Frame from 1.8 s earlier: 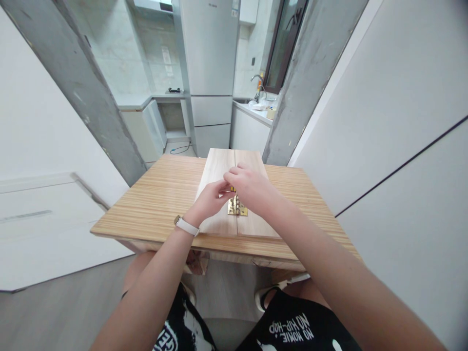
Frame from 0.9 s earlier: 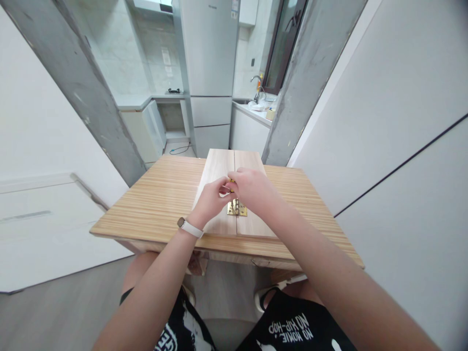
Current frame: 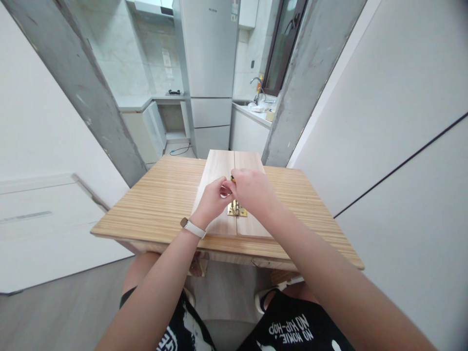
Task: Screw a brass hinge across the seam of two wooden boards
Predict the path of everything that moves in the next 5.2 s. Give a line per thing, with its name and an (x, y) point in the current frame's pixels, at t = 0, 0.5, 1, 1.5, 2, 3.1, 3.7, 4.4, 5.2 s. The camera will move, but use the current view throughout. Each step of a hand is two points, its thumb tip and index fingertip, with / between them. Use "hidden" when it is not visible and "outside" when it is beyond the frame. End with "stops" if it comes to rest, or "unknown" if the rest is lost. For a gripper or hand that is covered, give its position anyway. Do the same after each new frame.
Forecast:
yellow and black screwdriver: (233, 185) (232, 189) (232, 188) (232, 189) (232, 189) (266, 178) (322, 209) (306, 210) (258, 190)
small metal screw: hidden hidden hidden hidden hidden (235, 201) (260, 201) stops
left hand: (235, 194)/(230, 193) (235, 194)/(236, 190) (233, 194)/(233, 189) (234, 194)/(236, 190) (234, 192)/(232, 189) (233, 203)/(234, 208) (260, 197)/(263, 199) (253, 195)/(255, 196) (222, 205)/(224, 203)
right hand: (228, 181)/(234, 185) (236, 187)/(229, 191) (231, 180)/(232, 183) (237, 185)/(227, 187) (230, 182)/(231, 183) (281, 177)/(269, 173) (339, 215)/(337, 208) (320, 214)/(321, 205) (274, 162)/(269, 179)

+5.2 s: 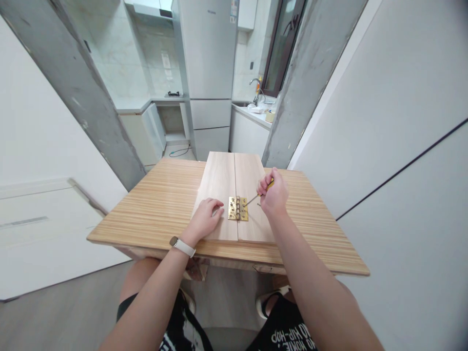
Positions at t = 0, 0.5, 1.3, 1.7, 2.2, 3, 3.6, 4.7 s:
yellow and black screwdriver: (260, 194) (254, 191) stops
left hand: (222, 209)/(224, 207) (222, 209)/(224, 208) (224, 209)/(226, 206) (244, 195)/(244, 191) (256, 190)/(261, 186) (256, 192)/(256, 186) (256, 192)/(260, 188) (253, 193)/(256, 186)
right hand: (276, 164)/(271, 182) (266, 161)/(262, 179) (249, 166)/(258, 179) (251, 167)/(251, 178) (256, 170)/(258, 178) (254, 181)/(254, 180) (260, 181)/(255, 180) (256, 177)/(256, 185)

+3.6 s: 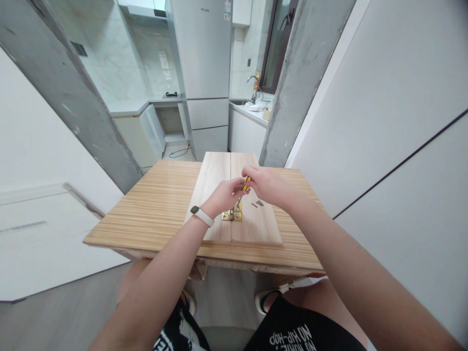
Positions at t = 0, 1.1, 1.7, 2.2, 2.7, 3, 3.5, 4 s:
right hand: (250, 182)/(245, 181) (246, 178)/(246, 185) (245, 183)/(246, 172) (245, 174)/(255, 182) (247, 178)/(251, 186) (251, 182)/(245, 187) (242, 177)/(251, 182) (244, 179)/(242, 183)

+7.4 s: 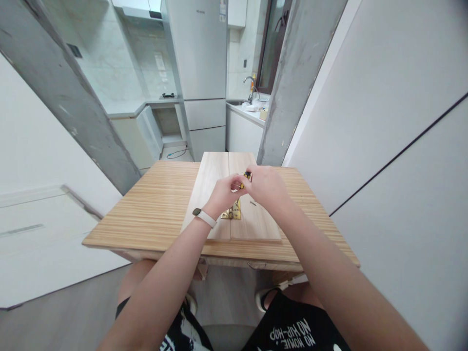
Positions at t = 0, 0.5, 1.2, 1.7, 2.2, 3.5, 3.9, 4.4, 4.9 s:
right hand: (241, 175)/(248, 178) (249, 179)/(244, 181) (238, 178)/(247, 171) (245, 180)/(245, 181) (247, 185)/(237, 179) (251, 184)/(241, 183) (238, 177)/(248, 174) (242, 177)/(239, 177) (238, 183)/(237, 169)

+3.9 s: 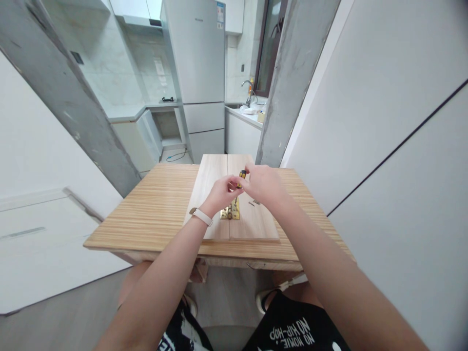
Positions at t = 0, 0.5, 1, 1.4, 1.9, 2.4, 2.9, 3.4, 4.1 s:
yellow and black screwdriver: (240, 185) (239, 187) (236, 186) (240, 181) (238, 186) (238, 184) (238, 183) (239, 189) (258, 181)
left hand: (242, 190)/(241, 187) (243, 190)/(245, 183) (241, 190)/(239, 182) (238, 189)/(234, 189) (241, 191)/(245, 181) (238, 190)/(236, 190) (239, 192)/(234, 189) (235, 201)/(238, 201) (237, 201)/(239, 204)
right hand: (236, 177)/(245, 175) (240, 178)/(236, 178) (236, 183)/(234, 170) (233, 177)/(241, 179) (244, 183)/(235, 179) (233, 183)/(235, 169) (234, 180)/(239, 182) (243, 186)/(234, 175) (268, 179)/(261, 172)

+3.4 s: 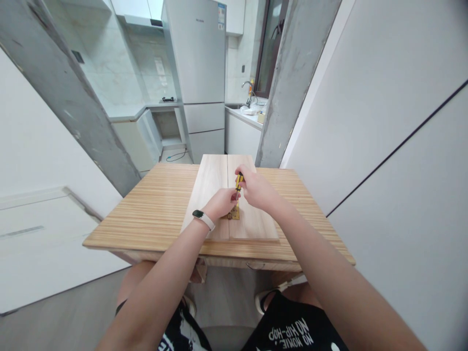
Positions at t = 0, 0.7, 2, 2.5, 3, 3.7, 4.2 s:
yellow and black screwdriver: (238, 189) (258, 181) (274, 194) (289, 196) (285, 197) (235, 183) (226, 183)
small metal screw: (236, 203) (237, 202) (238, 202) (252, 203) (251, 205) hidden hidden
left hand: (235, 201)/(237, 201) (237, 201)/(238, 204) (238, 199)/(239, 203) (255, 199)/(256, 200) (249, 194)/(250, 195) (217, 199)/(220, 200) (216, 198)/(218, 199)
right hand: (243, 187)/(234, 176) (267, 179)/(260, 173) (282, 195)/(279, 186) (297, 196)/(297, 188) (292, 195)/(296, 184) (239, 163)/(239, 177) (225, 169)/(228, 179)

